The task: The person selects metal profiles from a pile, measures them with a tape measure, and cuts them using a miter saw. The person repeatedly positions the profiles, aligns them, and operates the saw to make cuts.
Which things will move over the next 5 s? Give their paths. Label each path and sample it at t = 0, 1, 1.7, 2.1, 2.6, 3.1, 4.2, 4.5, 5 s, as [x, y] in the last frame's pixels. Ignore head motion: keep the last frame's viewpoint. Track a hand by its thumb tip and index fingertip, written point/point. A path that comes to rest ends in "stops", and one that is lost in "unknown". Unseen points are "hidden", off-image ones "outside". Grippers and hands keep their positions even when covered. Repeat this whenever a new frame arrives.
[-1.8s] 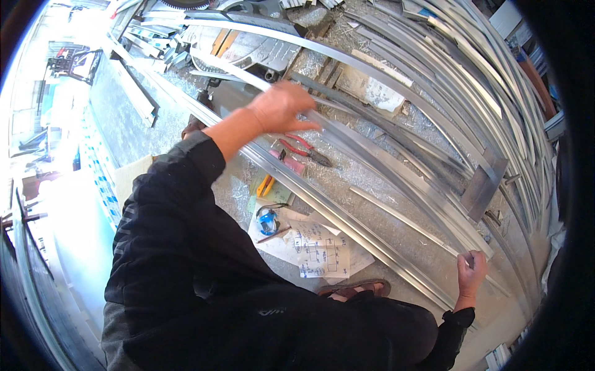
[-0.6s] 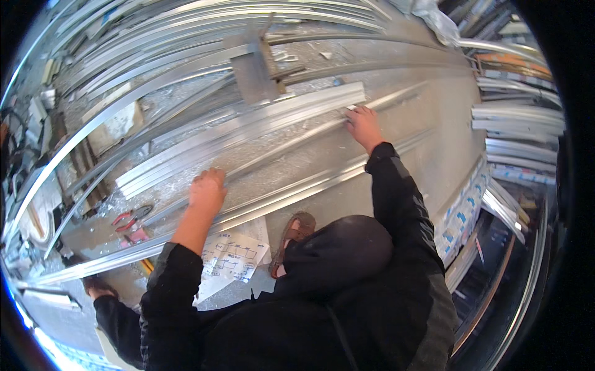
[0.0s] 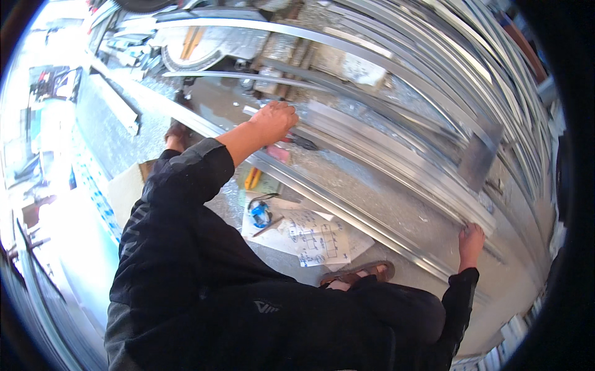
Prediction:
orange miter saw: [149, 5] [149, 5] [149, 5] [149, 5] [149, 5] outside [182, 10] [184, 12] [184, 17]
thin aluminium strip: [390, 178] [251, 112] stops
long flat aluminium strip: [279, 30] [279, 30] [279, 30] [279, 30] [279, 30] [246, 32] [262, 33] stops
left hand: [284, 133]/[291, 122] [119, 137]/[122, 136] [7, 167]/[9, 171] [13, 207]/[11, 215] [35, 184]/[36, 187] [174, 27]/[177, 20] [186, 23]/[188, 23] stops
right hand: [464, 230]/[470, 224] [261, 136]/[266, 137] [143, 278]/[157, 277] [60, 299]/[66, 307] [30, 77]/[30, 52] unknown

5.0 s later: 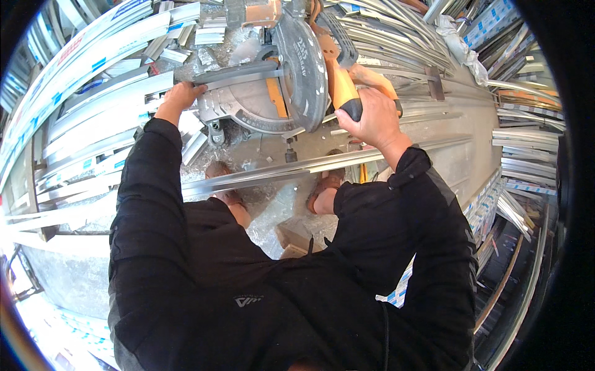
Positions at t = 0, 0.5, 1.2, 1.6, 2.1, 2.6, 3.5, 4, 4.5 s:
orange miter saw: [310, 70] [307, 67] [311, 51] [309, 0] stops
long flat aluminium strip: [237, 80] [237, 81] [236, 81] [212, 97] [177, 133] [195, 136] [336, 160] [347, 117] [341, 76]
cut aluminium strip piece: hidden hidden hidden [354, 76] [337, 87] [435, 172] [440, 210] stops
left hand: [207, 86]/[192, 90] [206, 86]/[190, 91] [205, 88]/[189, 92] [179, 109]/[170, 112] [136, 147]/[121, 166] [154, 150]/[135, 168] [286, 169]/[270, 163] [335, 144]/[339, 124] [331, 162]/[333, 151]
right hand: [338, 114]/[357, 108] [337, 121]/[353, 110] [355, 78]/[363, 70] [378, 57]/[378, 52] [375, 77]/[379, 75] [438, 184]/[433, 182] [391, 155]/[394, 152] [360, 122]/[360, 113] [359, 81]/[359, 78]

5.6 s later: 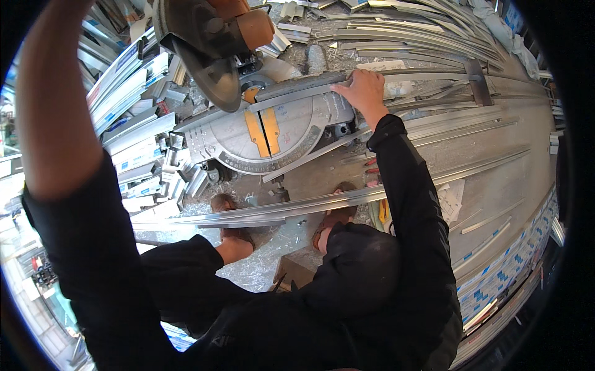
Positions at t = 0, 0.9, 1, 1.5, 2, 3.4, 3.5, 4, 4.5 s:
orange miter saw: [212, 42] [237, 81] [239, 79] [236, 85] [237, 90] [239, 93] [239, 93] [243, 49] [222, 48]
long flat aluminium strip: [330, 88] [371, 84] [373, 84] [371, 80] [367, 79] [369, 79] [369, 79] [354, 85] [355, 123]
left hand: outside [328, 159]/[314, 126] [328, 165]/[312, 135] [325, 174]/[310, 150] [325, 177]/[315, 145] [326, 183]/[315, 157] [326, 183]/[316, 158] [316, 86]/[293, 46] outside
right hand: [333, 89]/[353, 81] [329, 87]/[346, 80] [328, 88]/[346, 80] [326, 88]/[344, 79] [326, 89]/[345, 79] [326, 88]/[346, 80] [326, 88]/[346, 79] [333, 86]/[350, 79] [354, 124]/[370, 117]

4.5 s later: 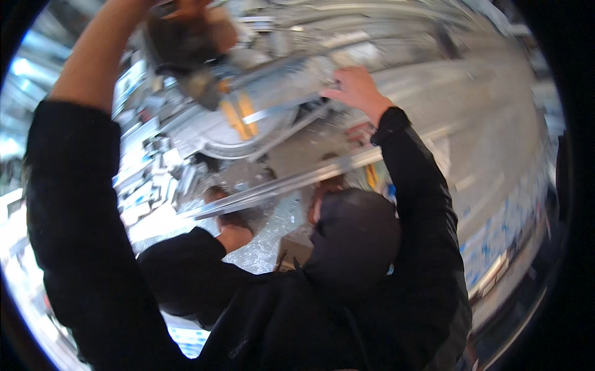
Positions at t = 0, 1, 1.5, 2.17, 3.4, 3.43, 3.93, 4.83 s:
orange miter saw: [191, 46] [176, 39] [168, 32] [177, 24] [184, 46] [185, 46] [186, 55] [212, 73]
long flat aluminium strip: [325, 94] [432, 197] [453, 178] stops
narrow flat aluminium strip: [302, 125] [302, 125] [339, 101] [344, 139] [298, 63] [297, 63] [298, 62] [305, 65]
left hand: outside outside outside outside outside outside outside [292, 137]/[279, 112]
right hand: [325, 95]/[339, 86] [404, 192]/[403, 188] [351, 96]/[348, 90] [338, 143]/[339, 132] [313, 62]/[324, 54] [313, 62]/[325, 55] [312, 62]/[327, 58] [305, 62]/[311, 59]

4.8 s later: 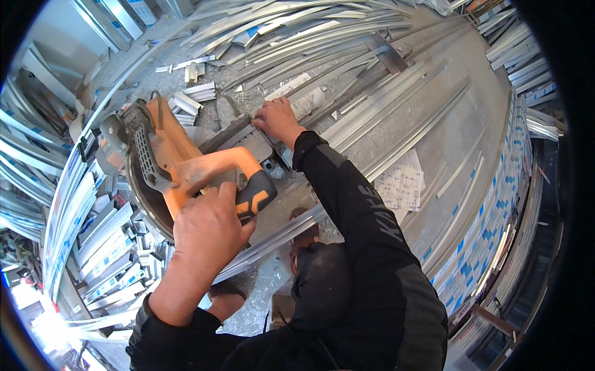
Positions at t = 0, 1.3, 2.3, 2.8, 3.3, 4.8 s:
orange miter saw: [165, 162] [169, 172] [137, 134] stops
narrow flat aluminium strip: [251, 132] [245, 130] [267, 201] [337, 215] [402, 249] hidden
short aluminium offcut: hidden hidden [181, 189] [164, 230] [165, 288] hidden
left hand: [246, 219]/[229, 197] [260, 227]/[244, 202] [181, 205]/[172, 195] [166, 230]/[161, 227] [169, 298]/[161, 280] [150, 258]/[141, 259]
right hand: [254, 124]/[259, 118] [253, 124]/[259, 118] [312, 185]/[318, 182] [363, 207]/[363, 208] [398, 246]/[397, 246] [357, 129]/[360, 119]

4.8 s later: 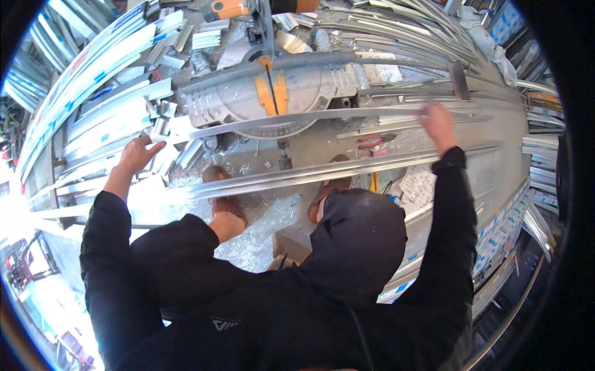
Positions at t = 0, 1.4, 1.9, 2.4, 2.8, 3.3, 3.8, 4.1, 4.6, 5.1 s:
orange miter saw: [260, 11] hidden [263, 14] [272, 46] [264, 51] [258, 58] [260, 16] [260, 0] [280, 15] [280, 15]
long flat aluminium strip: [270, 121] [284, 57] [224, 52] [344, 58] [344, 58] [343, 58] [183, 57] [189, 72] [175, 119] [135, 196]
right hand: [419, 117]/[424, 111] [337, 69]/[352, 64] [336, 69]/[349, 64] [332, 69]/[347, 64] [332, 69]/[347, 64] [331, 69]/[346, 64] [335, 69]/[348, 65] [338, 67]/[353, 60] [343, 69]/[359, 62] [342, 69]/[356, 67]

